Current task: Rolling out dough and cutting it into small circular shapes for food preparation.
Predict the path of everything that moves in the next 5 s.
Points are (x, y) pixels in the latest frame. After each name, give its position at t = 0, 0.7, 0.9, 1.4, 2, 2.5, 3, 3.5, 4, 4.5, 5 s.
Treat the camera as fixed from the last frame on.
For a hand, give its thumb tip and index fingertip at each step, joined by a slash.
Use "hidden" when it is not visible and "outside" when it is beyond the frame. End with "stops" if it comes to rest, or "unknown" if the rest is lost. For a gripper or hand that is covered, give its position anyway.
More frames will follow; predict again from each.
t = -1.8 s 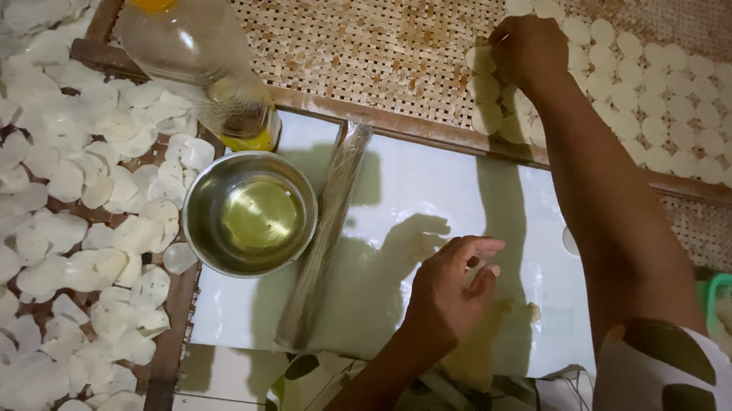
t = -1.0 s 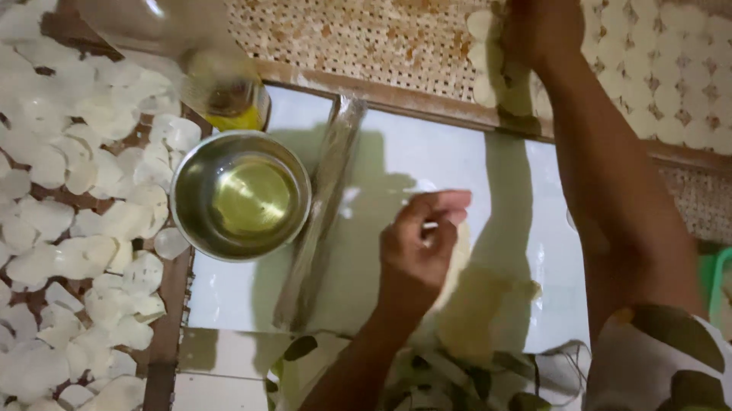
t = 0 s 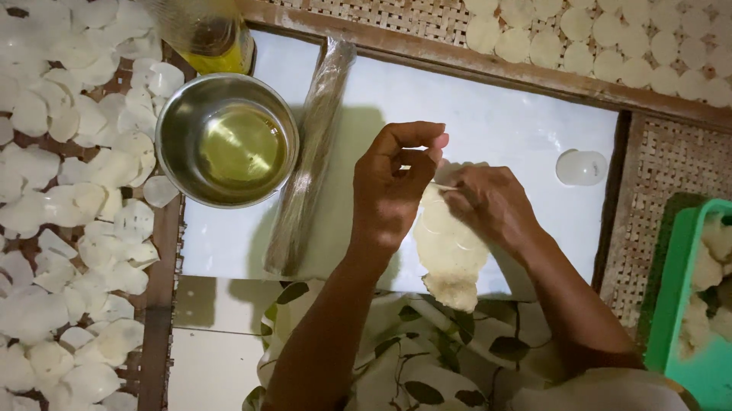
round dough disc: (440, 192) (469, 164) (463, 161) (466, 161) (520, 46) outside outside outside outside outside hidden
left hand: (436, 151)/(440, 130) (426, 163)/(433, 123) (443, 156)/(452, 143) (462, 170)/(458, 155) (453, 155)/(446, 122) (444, 163)/(453, 131) (438, 160)/(445, 129) (446, 167)/(451, 137) (449, 160)/(452, 139) (437, 168)/(439, 136) (388, 125)/(376, 107)
right hand: (450, 199)/(446, 186) (492, 167)/(485, 148) (485, 167)/(480, 148) (492, 153)/(480, 136) (537, 40)/(533, 44) outside outside outside outside outside (507, 42)/(504, 56)

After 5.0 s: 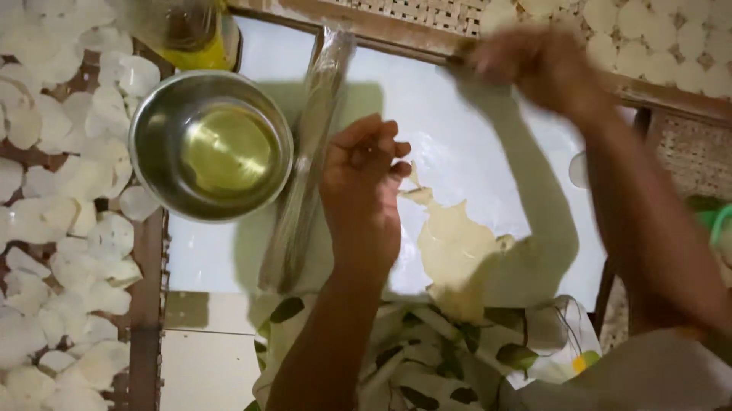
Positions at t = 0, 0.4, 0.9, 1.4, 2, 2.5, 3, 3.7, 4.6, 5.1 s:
small dough scrap: (416, 195) (402, 219) (449, 225) (466, 241) (500, 306) hidden hidden (466, 172) (493, 176) (493, 173)
left hand: (387, 148)/(374, 126) (382, 150)/(367, 125) (386, 153)/(375, 128) (388, 155)/(377, 131) (393, 159)/(382, 133) (395, 158)/(379, 130) (394, 156)/(378, 130) (395, 158)/(379, 131) (390, 162)/(377, 135) (391, 168)/(379, 139)
right hand: (517, 37)/(513, 53) (418, 215)/(416, 199) (471, 222)/(447, 197) (473, 256)/(473, 232) (514, 326)/(511, 303) (447, 275)/(441, 258) (421, 225)/(421, 212) (476, 187)/(481, 168) (507, 187)/(502, 180) (431, 227)/(420, 213)

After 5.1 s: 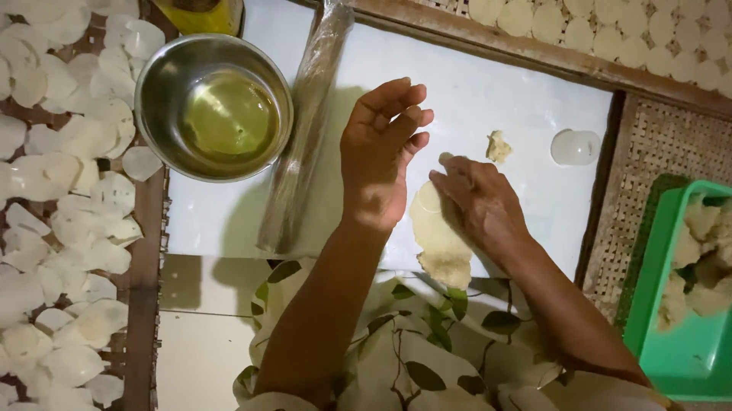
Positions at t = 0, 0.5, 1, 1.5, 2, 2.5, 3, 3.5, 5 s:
round dough disc: (430, 198) (433, 201) (486, 149) (471, 125) (464, 140) (475, 123) outside outside outside
left hand: (416, 116)/(404, 87) (415, 108)/(406, 85) (462, 127)/(456, 108) (450, 113)/(443, 83) (461, 128)/(461, 104) (467, 105)/(458, 84) (465, 140)/(458, 106) (467, 150)/(467, 128) (463, 137)/(460, 111)
right hand: (442, 188)/(434, 172) (445, 212)/(436, 196) (507, 161)/(499, 150) (512, 149)/(505, 119) (478, 133)/(475, 108) (501, 113)/(497, 82) outside outside outside

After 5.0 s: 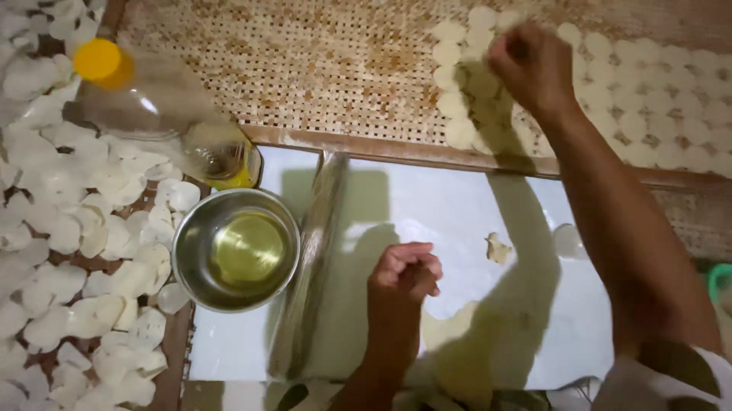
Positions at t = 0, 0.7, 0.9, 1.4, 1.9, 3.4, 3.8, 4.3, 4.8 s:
round dough disc: (475, 332) (475, 332) (475, 332) (472, 334) (485, 329) (481, 315) (483, 318) (507, 261) (526, 48)
left hand: (435, 277)/(430, 255) (424, 278)/(415, 266) (423, 275)/(414, 260) (428, 279)/(419, 261) (429, 280)/(421, 260) (477, 323)/(479, 292) (480, 325)/(480, 298) (462, 310)/(465, 288) (452, 321)/(462, 298)
right hand: (496, 57)/(498, 56) (573, 293)/(559, 311) (522, 305)/(514, 304) (474, 340)/(472, 331) (497, 339)/(490, 332) (506, 328)/(499, 308) (507, 328)/(502, 314) (529, 268)/(528, 256) (547, 48)/(550, 36)

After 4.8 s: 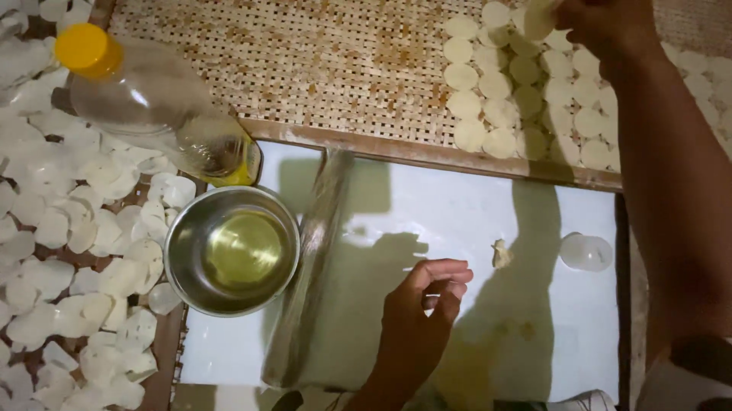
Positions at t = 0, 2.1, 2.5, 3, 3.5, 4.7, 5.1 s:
flattened dough piece: (463, 368) (463, 368) (463, 368) (463, 368) (452, 336) (456, 351) (462, 357)
round dough disc: (539, 18) outside outside hidden hidden hidden hidden
left hand: (453, 297)/(463, 273) (447, 284)/(447, 278) (432, 262)/(435, 248) (406, 281)/(419, 268) (414, 300)/(421, 290) (434, 311)/(447, 301) (442, 323)/(453, 292)

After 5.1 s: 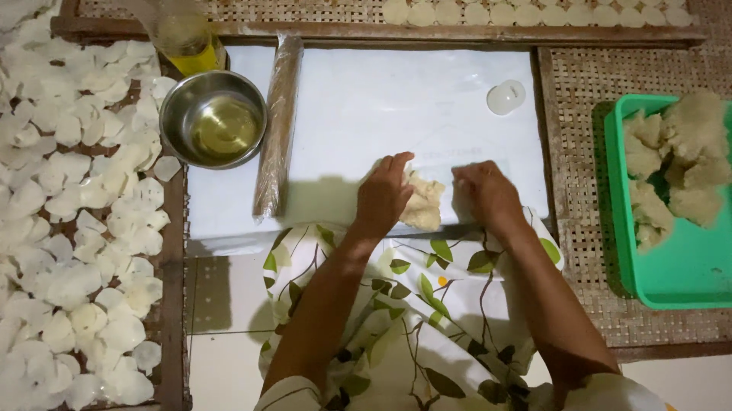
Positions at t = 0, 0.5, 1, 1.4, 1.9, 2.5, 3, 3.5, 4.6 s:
flattened dough piece: (422, 201) (417, 205) (418, 207) (415, 205) (413, 190) (432, 172) (420, 168) (416, 167) (418, 173)
left hand: (408, 190)/(411, 155) (403, 191)/(404, 190) (388, 190)/(394, 171) (396, 189)/(405, 181) (404, 196)/(402, 181) (417, 169)/(411, 151) (413, 166)/(406, 154) (422, 169)/(403, 149) (398, 144)/(409, 140)
right hand: (462, 180)/(456, 173) (419, 198)/(425, 196) (414, 163)/(415, 170) (418, 195)/(415, 189) (413, 221)/(417, 206) (458, 172)/(456, 160) (435, 181)/(443, 159) (442, 170)/(446, 153) (433, 160)/(430, 146)

